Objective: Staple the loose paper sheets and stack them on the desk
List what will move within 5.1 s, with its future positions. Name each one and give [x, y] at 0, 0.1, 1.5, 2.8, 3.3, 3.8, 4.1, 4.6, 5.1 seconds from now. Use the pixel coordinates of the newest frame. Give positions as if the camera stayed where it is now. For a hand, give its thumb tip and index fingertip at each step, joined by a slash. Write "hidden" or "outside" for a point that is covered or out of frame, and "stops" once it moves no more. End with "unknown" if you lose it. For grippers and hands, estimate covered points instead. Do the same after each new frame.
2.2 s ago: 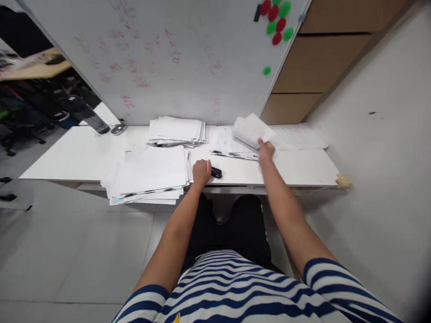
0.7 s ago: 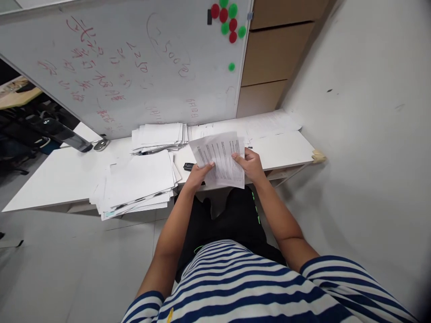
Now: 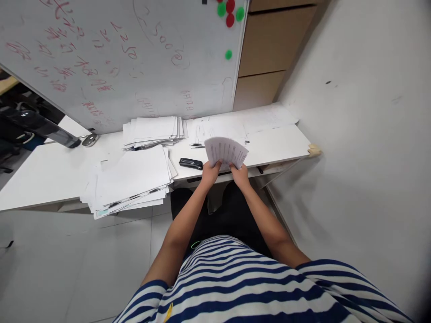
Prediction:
paper sheets with dense printed text: [226, 153] [226, 156] [224, 182] [218, 179] [215, 180] [218, 182] [219, 177] [231, 168] [182, 141]
left hand: [223, 162]/[222, 163] [222, 162]/[220, 162] [199, 170]/[195, 161] [199, 169]/[195, 160] [201, 146]/[199, 151] [208, 149]/[206, 149] [192, 156]/[195, 157] [186, 158]/[189, 165] [203, 168]/[197, 161]
right hand: [231, 163]/[230, 161] [232, 165]/[232, 161] [240, 187]/[239, 185] [236, 185]/[234, 180] [233, 186]/[232, 184] [232, 187]/[231, 185] [241, 177]/[239, 176] [251, 177]/[251, 176] [201, 141]/[201, 142]

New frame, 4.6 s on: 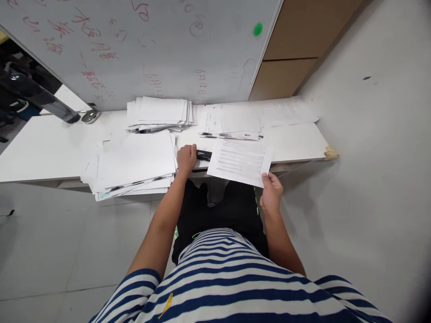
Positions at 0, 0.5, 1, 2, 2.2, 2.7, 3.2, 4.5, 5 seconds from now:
black stapler: [201, 155] [204, 155] [201, 154] [202, 154] [202, 153] [202, 153] [194, 148] [190, 150] [190, 150]
paper sheets with dense printed text: [240, 161] [191, 127] [156, 117] stops
white sheets with faint print: [239, 119] [239, 119] [239, 119] [239, 119] [239, 119] [235, 119] [235, 111] [220, 159] [227, 152]
left hand: [193, 146]/[195, 153] [210, 159]/[204, 150] [208, 158]/[200, 152] [208, 157]/[199, 151] [208, 157]/[199, 151] [208, 157]/[199, 151] [201, 150]/[194, 144] [217, 154]/[214, 155] [215, 156]/[216, 155]
right hand: [262, 173]/[261, 171] [212, 129]/[212, 130] [204, 125]/[211, 116] [227, 133]/[241, 124] [227, 132]/[241, 123] [233, 134]/[238, 122] [241, 127]/[242, 119] [231, 167]/[227, 163] [238, 154]/[236, 151]

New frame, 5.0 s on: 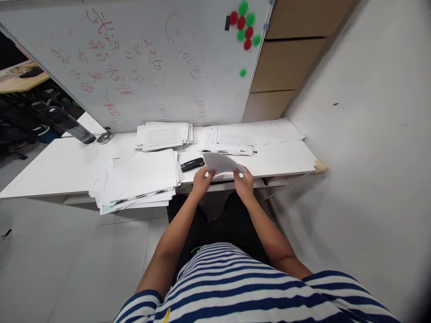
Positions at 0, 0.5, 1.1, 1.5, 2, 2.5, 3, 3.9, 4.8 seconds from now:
black stapler: [193, 164] [193, 164] [193, 164] [199, 164] [203, 169] [204, 168] [204, 169] [197, 167] [206, 167]
white sheets with faint print: [224, 164] [228, 165] [241, 182] [242, 181] [234, 182] [231, 185] [228, 183] [229, 181] [250, 175]
left hand: [214, 168]/[215, 168] [217, 171]/[213, 175] [227, 187]/[222, 192] [200, 166]/[197, 162] [205, 171]/[203, 166] [205, 171]/[203, 166] [205, 172]/[204, 167] [217, 157]/[215, 148] [207, 162]/[202, 164]
right hand: [234, 166]/[233, 164] [235, 179]/[236, 180] [245, 195]/[246, 190] [254, 192]/[254, 186] [246, 189]/[246, 184] [246, 193]/[245, 188] [242, 187]/[241, 182] [243, 187]/[242, 184] [267, 186]/[265, 186]

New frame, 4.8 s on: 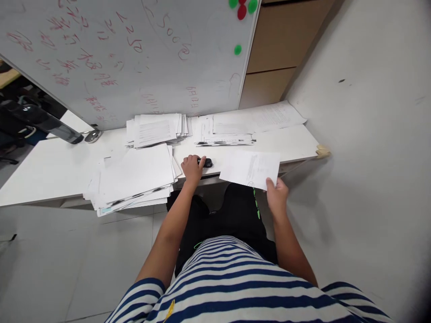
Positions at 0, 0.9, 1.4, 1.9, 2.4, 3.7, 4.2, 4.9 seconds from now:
white sheets with faint print: [250, 169] [165, 132] [153, 130] stops
mostly blank white sheets: [232, 125] [232, 125] [232, 125] [228, 126] [229, 125] [224, 128] [224, 129] [243, 125]
left hand: [204, 157]/[200, 159] [206, 175]/[211, 164] [202, 174]/[210, 162] [202, 174]/[211, 163] [202, 175]/[209, 162] [201, 176]/[208, 162] [201, 177]/[208, 162] [214, 170]/[201, 152]
right hand: [269, 179]/[266, 178] [182, 133]/[181, 131] [221, 136]/[226, 127] [223, 135]/[228, 128] [231, 134]/[230, 132] [226, 135]/[227, 135] [226, 136]/[227, 135] [253, 139]/[250, 142]

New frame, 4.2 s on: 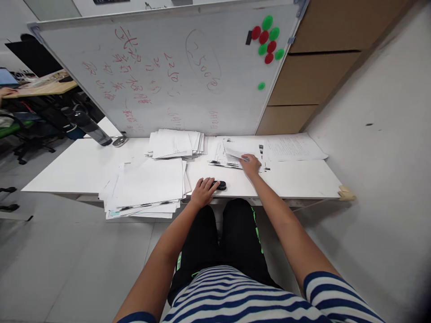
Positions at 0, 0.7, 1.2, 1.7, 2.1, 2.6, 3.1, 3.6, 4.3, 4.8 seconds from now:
black stapler: [219, 185] [215, 198] [215, 198] [215, 198] [215, 198] [215, 198] [220, 189] [218, 187] stops
mostly blank white sheets: [239, 152] [261, 154] [251, 179] [258, 175] [241, 178] [240, 190] [261, 207] [255, 207] [249, 210] [239, 210]
left hand: [209, 195]/[219, 182] [224, 192]/[214, 172] [231, 176]/[222, 182] [238, 177]/[236, 173] [230, 186]/[228, 184] [232, 194]/[228, 192] [222, 185]/[215, 173] [216, 185]/[213, 181] stops
right hand: [240, 159]/[241, 158] [269, 171]/[265, 171] [269, 183]/[268, 191] [266, 184]/[266, 181] [251, 193]/[248, 192] [252, 206]/[249, 203] [263, 214]/[267, 210] [266, 213]/[266, 208] [262, 214]/[261, 209] [251, 211]/[250, 207]

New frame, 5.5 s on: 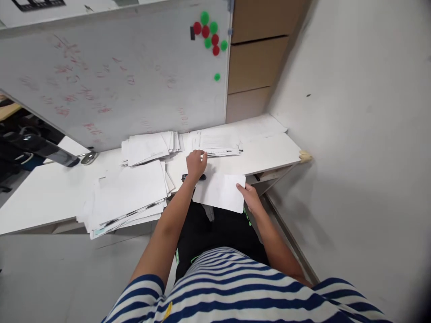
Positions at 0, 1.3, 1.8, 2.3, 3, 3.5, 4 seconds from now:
mostly blank white sheets: [219, 191] [252, 185] [200, 171] [147, 143] stops
left hand: [207, 152]/[206, 154] [198, 171]/[197, 176] [196, 172]/[198, 178] [201, 174]/[198, 177] stops
right hand: [237, 182]/[236, 182] [266, 189]/[265, 187] [225, 172]/[225, 171] [163, 133]/[168, 135] [209, 145]/[211, 139] [207, 148]/[209, 142] [208, 147]/[210, 143]

